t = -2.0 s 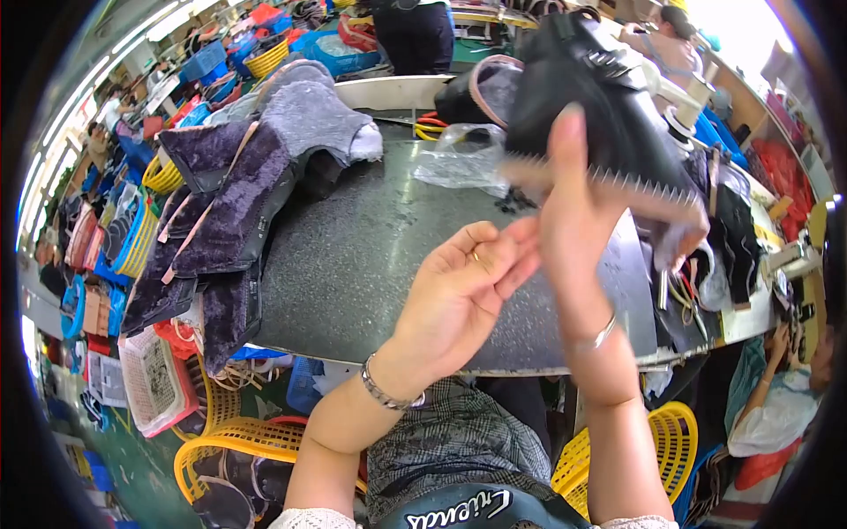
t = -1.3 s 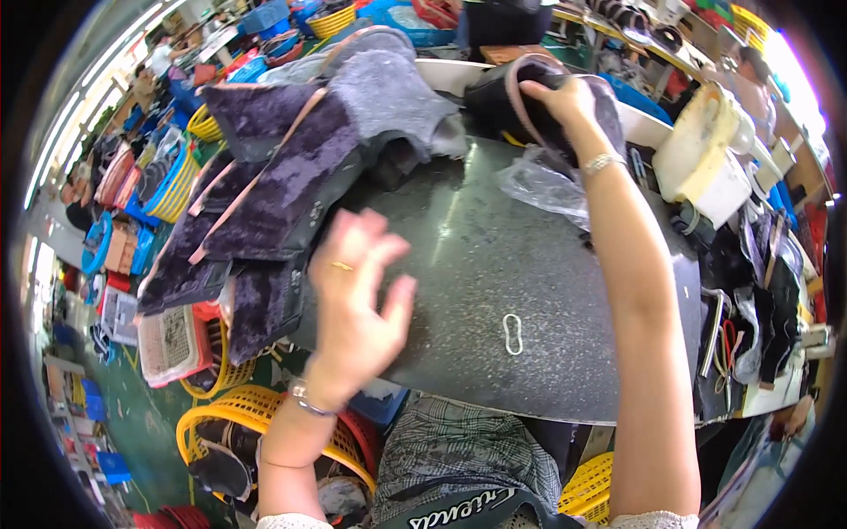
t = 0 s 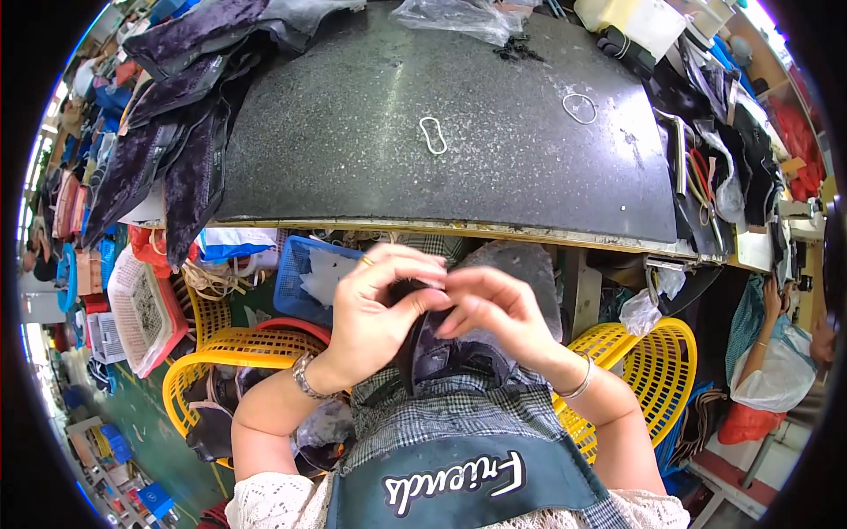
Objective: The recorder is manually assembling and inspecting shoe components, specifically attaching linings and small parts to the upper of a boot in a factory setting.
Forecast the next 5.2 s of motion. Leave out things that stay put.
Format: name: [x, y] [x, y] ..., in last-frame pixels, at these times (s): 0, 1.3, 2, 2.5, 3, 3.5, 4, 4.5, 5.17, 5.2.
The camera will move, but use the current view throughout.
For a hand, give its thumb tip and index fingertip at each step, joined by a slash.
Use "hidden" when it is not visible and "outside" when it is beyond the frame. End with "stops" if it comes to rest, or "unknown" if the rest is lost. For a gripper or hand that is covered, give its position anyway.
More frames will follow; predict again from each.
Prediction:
black fur-lined boot upper: [457, 331] [478, 291] [457, 284] [462, 328] [471, 324] [473, 326] [474, 323] [483, 333] [512, 312] [499, 305]
small black zipper slider: hidden hidden [450, 239] [453, 271] [455, 249] [451, 272] [455, 251] [446, 292] hidden hidden
left hand: [441, 302]/[439, 276] [425, 347]/[451, 337] [433, 278]/[433, 259] [451, 302]/[422, 269] [461, 301]/[423, 249] [462, 301]/[426, 242] [468, 304]/[435, 245] [434, 287]/[442, 264] [467, 337]/[475, 329] [472, 341]/[479, 335]
right hand: [460, 304]/[444, 275] [436, 254]/[432, 256] [489, 240]/[461, 236] [471, 269]/[460, 261] [470, 247]/[457, 236] [470, 269]/[455, 255] [478, 255]/[463, 245] [471, 291]/[463, 293] [522, 283]/[527, 267] [507, 278]/[512, 264]

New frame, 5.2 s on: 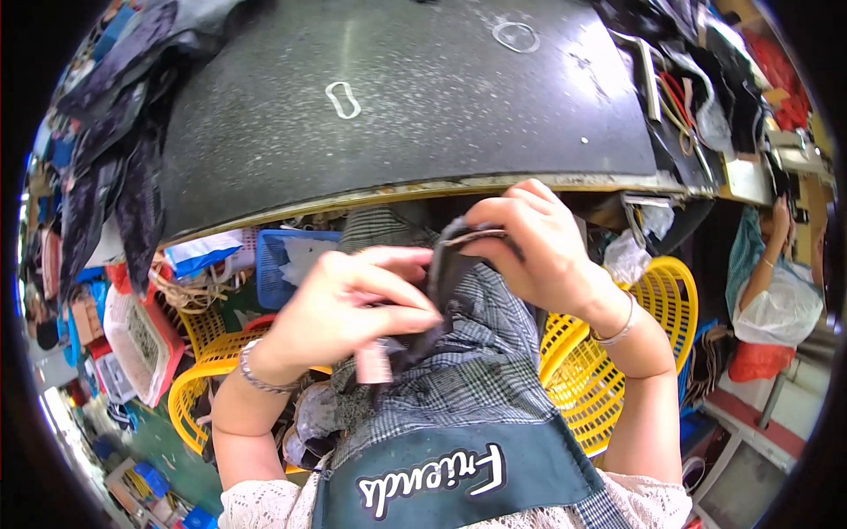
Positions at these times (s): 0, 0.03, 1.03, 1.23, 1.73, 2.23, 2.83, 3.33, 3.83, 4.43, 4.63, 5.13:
black fur-lined boot upper: [443, 291] [425, 285] [379, 282] [380, 283] [378, 287] [372, 288] [348, 325] [353, 320] [349, 320] [350, 323] stops
left hand: [418, 316]/[427, 305] [425, 319]/[433, 311] [398, 303]/[400, 297] [402, 305]/[406, 295] [396, 308]/[403, 296] [390, 304]/[393, 294] [336, 264]/[339, 257] [341, 266]/[349, 257] [333, 261]/[346, 252] [339, 267]/[349, 257] [339, 266]/[349, 256] [348, 272]/[357, 262]
right hand: [479, 245]/[480, 226] [459, 241]/[459, 225] [399, 257]/[401, 243] [391, 272]/[392, 246] [393, 270]/[396, 254] [392, 256]/[393, 252] [379, 276]/[387, 259] [370, 278]/[378, 246] [377, 282]/[379, 259] [380, 277]/[388, 257] stops

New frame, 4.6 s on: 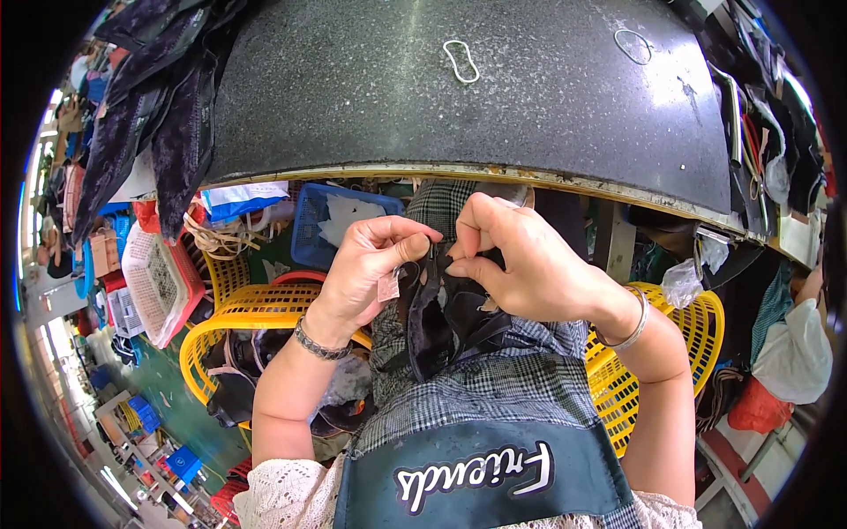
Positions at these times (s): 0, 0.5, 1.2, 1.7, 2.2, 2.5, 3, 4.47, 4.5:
black fur-lined boot upper: [447, 315] [449, 317] [447, 322] [417, 284] [352, 212] [366, 245] [356, 219] outside outside
small black zipper slider: [439, 253] [440, 258] hidden hidden [466, 147] [499, 132] [426, 141] hidden hidden
left hand: [419, 242]/[430, 232] [426, 250]/[436, 241] [428, 231]/[440, 226] [378, 251]/[397, 249] [444, 255]/[379, 155] [476, 240]/[435, 142] [429, 239]/[387, 165] [223, 141]/[247, 98] [187, 164]/[218, 113]
right hand: [460, 265]/[476, 244] [459, 262]/[475, 238] [457, 273]/[447, 241] [438, 355]/[437, 339] [491, 174]/[489, 149] [506, 142]/[520, 126] [463, 196]/[477, 92] outside outside

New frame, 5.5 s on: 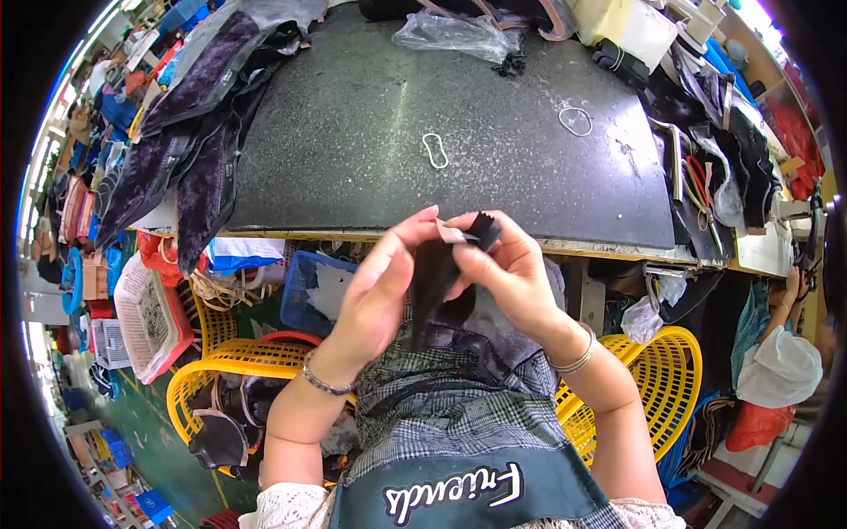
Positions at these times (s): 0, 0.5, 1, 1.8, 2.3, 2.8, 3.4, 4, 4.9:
black fur-lined boot upper: [470, 298] [463, 311] [489, 296] [456, 307] [458, 312] [461, 313] [454, 335] [477, 316] [473, 300]
small black zipper slider: hidden hidden [513, 71] [446, 258] [445, 250] [444, 251] [446, 277] [465, 347] hidden
left hand: [431, 261]/[436, 204] [412, 282]/[427, 264] [443, 320]/[466, 311] [444, 287]/[421, 244] [451, 294]/[427, 243] [455, 297]/[430, 244] [430, 288]/[438, 275] [472, 322]/[478, 326] [445, 325]/[456, 316]
right hand: [458, 253]/[452, 222] [427, 302]/[411, 294] [515, 76]/[520, 69] [465, 251]/[455, 249] [456, 251]/[446, 240] [456, 253]/[447, 244] [461, 314]/[465, 291] [481, 277]/[477, 265] [467, 293]/[473, 283]

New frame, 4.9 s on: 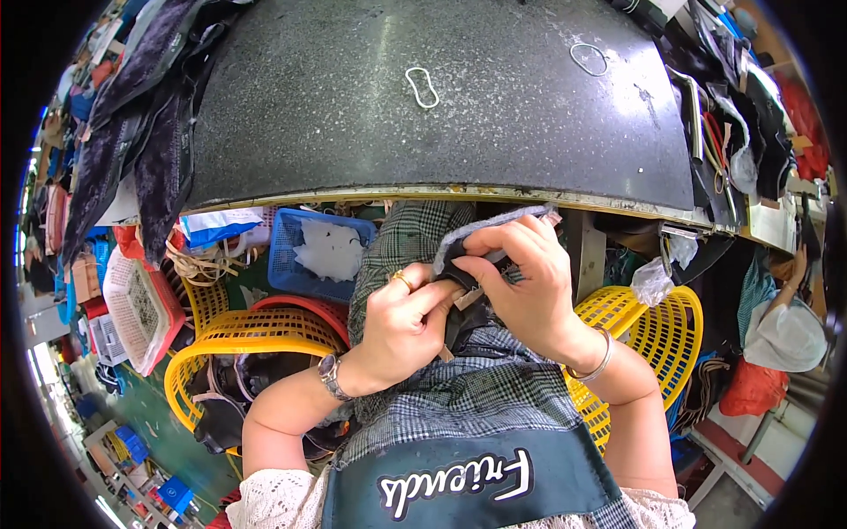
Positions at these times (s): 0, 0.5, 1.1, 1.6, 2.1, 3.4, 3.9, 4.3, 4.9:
black fur-lined boot upper: [476, 271] [434, 302] [423, 309] [424, 313] [423, 314] [439, 322] [438, 319] [432, 315] [428, 307]
left hand: [443, 295]/[455, 285] [393, 258]/[398, 254] [399, 261]/[405, 256] [406, 264]/[412, 254] [410, 270]/[417, 257] [407, 241]/[414, 253] [404, 240]/[406, 248] [399, 249]/[401, 255] [388, 247]/[392, 254]
right hand: [468, 260]/[475, 248] [449, 272]/[454, 259] [430, 274]/[441, 251] [436, 278]/[447, 255] [435, 274]/[447, 259] [438, 322]/[421, 281] [449, 299]/[418, 281] [440, 291]/[408, 280] [433, 324]/[440, 318]

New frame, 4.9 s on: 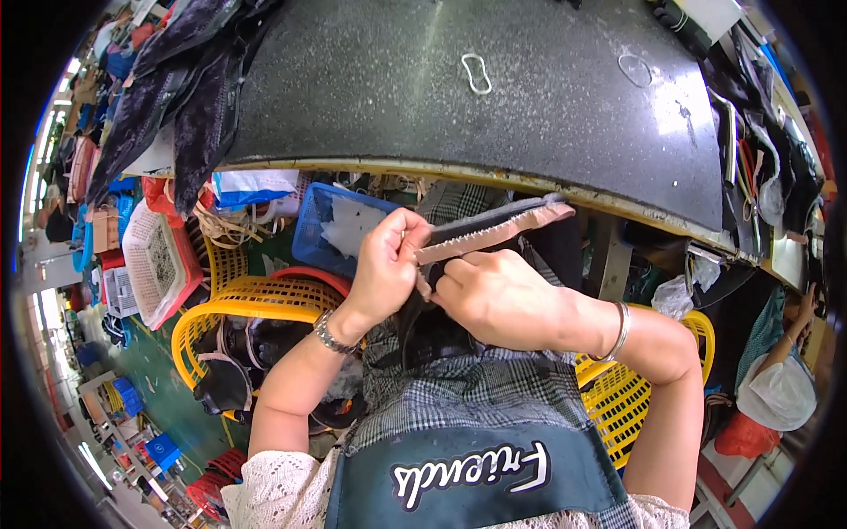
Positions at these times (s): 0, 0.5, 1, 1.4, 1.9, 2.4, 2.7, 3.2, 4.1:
black fur-lined boot upper: [457, 291] [431, 322] [342, 73] [349, 84] [398, 122] [402, 140] [423, 242] [483, 349] [473, 357]
small black zipper slider: hidden hidden [414, 50] [453, 100] [515, 91] [491, 109] hidden hidden hidden
left hand: [425, 227]/[428, 235] [412, 327]/[409, 319] [411, 129]/[401, 115] [445, 138]/[448, 128] [478, 187]/[481, 148] [462, 186]/[455, 146] [443, 368]/[430, 192] [487, 296]/[486, 275] [456, 276]/[456, 285]
right hand: [459, 308]/[466, 304] [421, 365]/[437, 339] [435, 142]/[435, 93] [482, 106]/[484, 102] [522, 99]/[537, 62] [502, 121]/outside [585, 414]/[577, 394] [511, 323]/[505, 311] [482, 337]/[492, 323]

